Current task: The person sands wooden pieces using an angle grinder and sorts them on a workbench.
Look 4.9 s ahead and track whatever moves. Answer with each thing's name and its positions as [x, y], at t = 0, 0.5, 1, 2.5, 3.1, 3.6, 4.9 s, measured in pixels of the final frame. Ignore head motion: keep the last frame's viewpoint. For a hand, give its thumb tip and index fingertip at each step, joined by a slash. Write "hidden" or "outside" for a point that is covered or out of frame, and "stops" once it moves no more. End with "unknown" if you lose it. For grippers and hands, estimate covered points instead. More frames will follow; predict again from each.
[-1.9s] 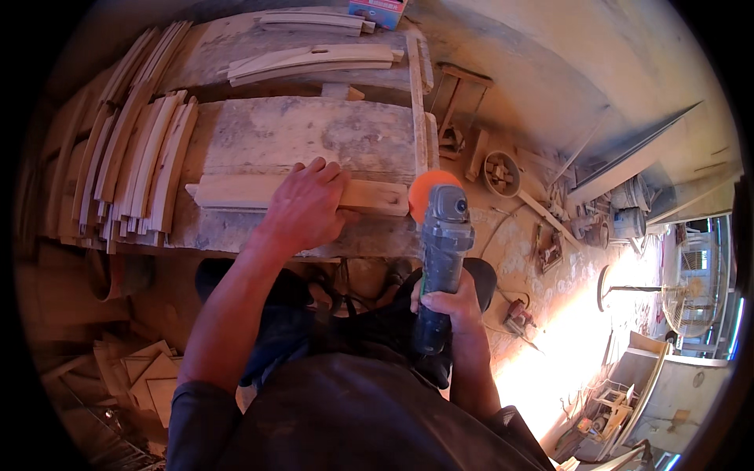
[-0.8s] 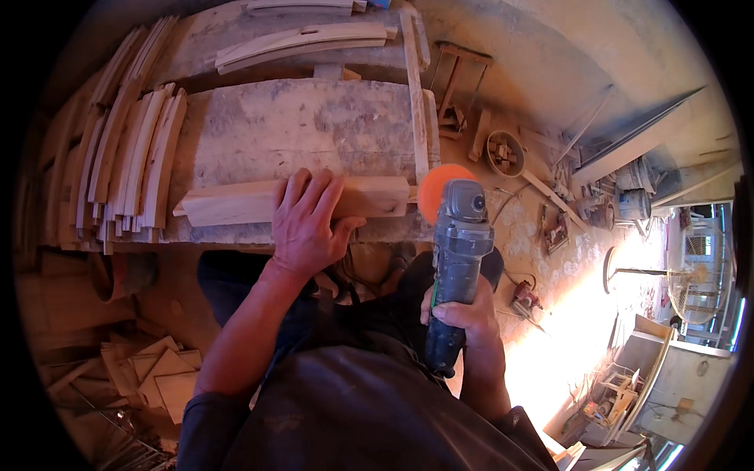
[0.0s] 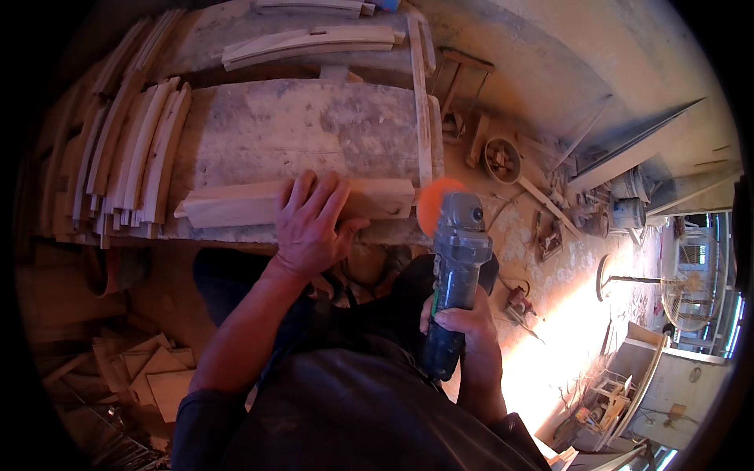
angle grinder with orange disc: [455, 271] [472, 276] [475, 279] [468, 265] [468, 239] [472, 234] [530, 209]
wide wooden piece with mortise slot: [298, 201] [300, 172] [308, 182] [319, 173] [313, 171] [311, 177] [313, 37]
left hand: [363, 221]/[343, 182] [355, 172]/[346, 144] [356, 182]/[347, 158] [361, 173]/[344, 160] [351, 160]/[344, 155] [337, 192]/[335, 158] [315, 46]/[347, 18]
right hand: [444, 316]/[436, 283] [456, 316]/[449, 286] [460, 315]/[451, 286] [457, 296]/[448, 271] [453, 279]/[448, 253] [464, 275]/[458, 249] [484, 218]/[482, 201]

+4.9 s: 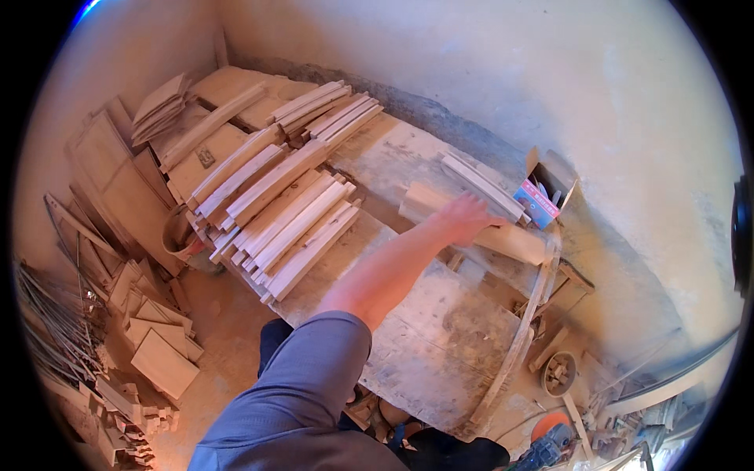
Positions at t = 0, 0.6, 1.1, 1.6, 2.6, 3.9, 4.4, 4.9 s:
angle grinder with orange disc: [547, 445] [550, 443] [551, 450] [517, 466] [483, 463] [476, 454] [487, 450] [488, 443]
wide wooden piece with mortise slot: [475, 226] [488, 214] [488, 208] stops
curved grooved wooden piece: [316, 251] [316, 251] [316, 251] [313, 258] [436, 377] stops
left hand: [471, 233]/[506, 220] [472, 222]/[500, 208] [433, 223]/[441, 192] [347, 246]/[341, 217] [446, 382]/[458, 356] [448, 387]/[461, 361] [435, 388]/[461, 368] [437, 389]/[462, 366]
right hand: [511, 441]/[519, 425] [515, 439]/[524, 422] [512, 447]/[524, 429] outside/[509, 459] outside/[466, 459] outside/[457, 453] outside/[464, 453] [459, 470]/[465, 449]

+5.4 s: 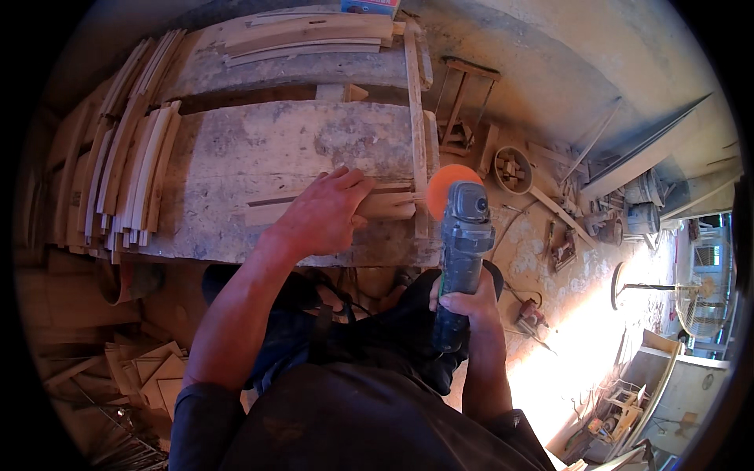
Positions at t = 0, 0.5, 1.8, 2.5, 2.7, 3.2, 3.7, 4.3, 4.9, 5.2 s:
angle grinder with orange disc: [461, 253] [468, 258] [462, 263] [463, 259] [457, 258] [456, 259] [478, 283] [463, 300] [469, 301] [485, 307]
curved grooved wooden piece: [332, 205] [334, 200] [333, 208] [332, 207] [332, 206] [332, 207] [336, 223] [332, 228] [333, 224] [347, 188]
left hand: [360, 224]/[369, 184] [361, 216]/[367, 172] [344, 224]/[354, 187] [343, 225]/[355, 186] [344, 225]/[355, 186] [342, 224]/[355, 186] [359, 243]/[356, 208] [356, 243]/[355, 219] [356, 241]/[352, 212] [354, 189]/[341, 176]
right hand: [444, 300]/[441, 270] [452, 300]/[451, 272] [443, 307]/[442, 277] [445, 307]/[443, 273] [440, 305]/[439, 273] [441, 306]/[439, 276] [458, 330]/[458, 288] [445, 346]/[444, 308] [448, 347]/[449, 307] [470, 342]/[465, 310]

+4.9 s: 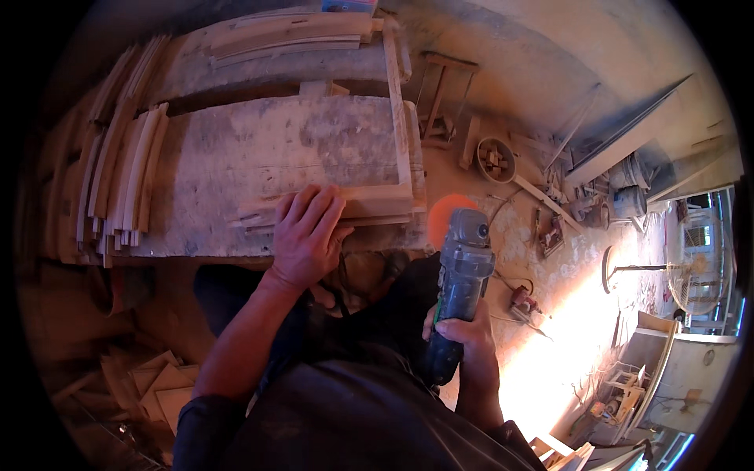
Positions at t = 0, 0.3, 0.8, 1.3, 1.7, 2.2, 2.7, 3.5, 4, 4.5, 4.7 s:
angle grinder with orange disc: [459, 280] [477, 285] [480, 279] [489, 261] [505, 239] [481, 231] [468, 257] [443, 248] [434, 239] [434, 238] [442, 248]
curved grooved wooden piece: [322, 208] [334, 174] [331, 195] [288, 75] [293, 59] [287, 54] stops
curved grooved wooden piece: [146, 168] [146, 168] [146, 168] [146, 168] [146, 168] [152, 168] [245, 182] [322, 183] [316, 186] stops
left hand: [345, 228]/[339, 198] [341, 178]/[328, 166] [333, 210]/[330, 179] [295, 94]/[303, 67] [293, 74]/[295, 60] [175, 154]/[154, 144] [259, 190]/[266, 164] [335, 211]/[332, 164] stops
right hand: [443, 326]/[440, 288] [464, 320]/[456, 290] [469, 311]/[464, 284] [479, 296]/[473, 276] [484, 277]/[482, 262] [469, 265]/[471, 253] [452, 298]/[451, 266] [428, 293]/[425, 258] [421, 281]/[416, 255] [425, 280]/[416, 258] [433, 289]/[425, 263]

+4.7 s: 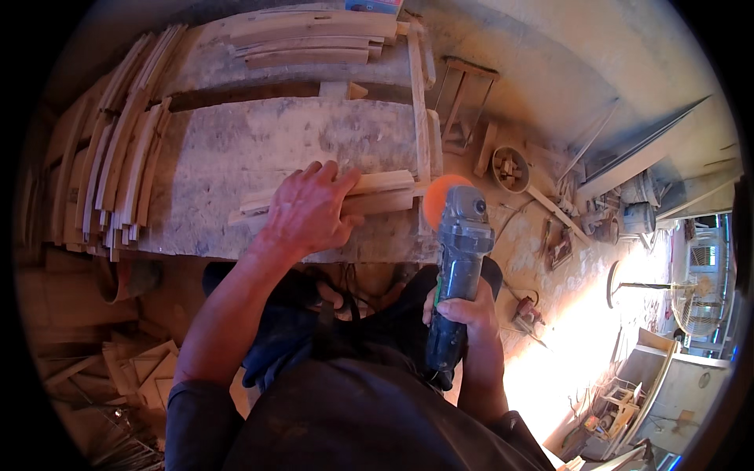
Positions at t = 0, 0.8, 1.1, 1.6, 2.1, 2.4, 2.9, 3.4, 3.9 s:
angle grinder with orange disc: [457, 265] [450, 249] [459, 255] [475, 261] [474, 266] [474, 271] [452, 247] [470, 262] [456, 283]
curved grooved wooden piece: [329, 197] [328, 205] [329, 205] [331, 168] [330, 210] [337, 200] [331, 201] [335, 211] [328, 224]
left hand: [352, 219]/[352, 175] [350, 225]/[358, 180] [349, 226]/[359, 181] [332, 182]/[307, 137] [334, 227]/[341, 186] [339, 216]/[347, 184] [350, 217]/[353, 184] [358, 227]/[359, 197] [365, 240]/[362, 222]
right hand: [446, 306]/[438, 278] [437, 297]/[433, 266] [446, 301]/[439, 273] [459, 301]/[455, 273] [462, 303]/[455, 275] [456, 316]/[453, 283] [440, 292]/[433, 269] [457, 303]/[451, 272] [442, 324]/[437, 290]

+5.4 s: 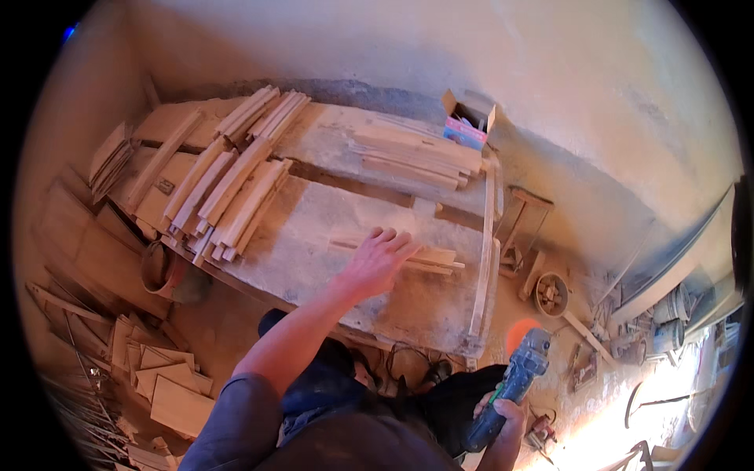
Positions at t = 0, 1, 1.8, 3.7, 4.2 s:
angle grinder with orange disc: [514, 379] [549, 352] [516, 385] [503, 345] [505, 339]
curved grooved wooden piece: [398, 253] [416, 170] stops
curved grooved wooden piece: [254, 206] [254, 206] [323, 225] [433, 281] [431, 280]
left hand: [394, 267]/[415, 245] [340, 180]/[333, 159] [312, 237]/[310, 227] [419, 295]/[439, 269] [421, 297]/[438, 269]
right hand: [501, 404]/[502, 384] [525, 375]/[526, 365] [500, 407]/[506, 384] [488, 371]/[485, 355] [487, 367]/[486, 351]

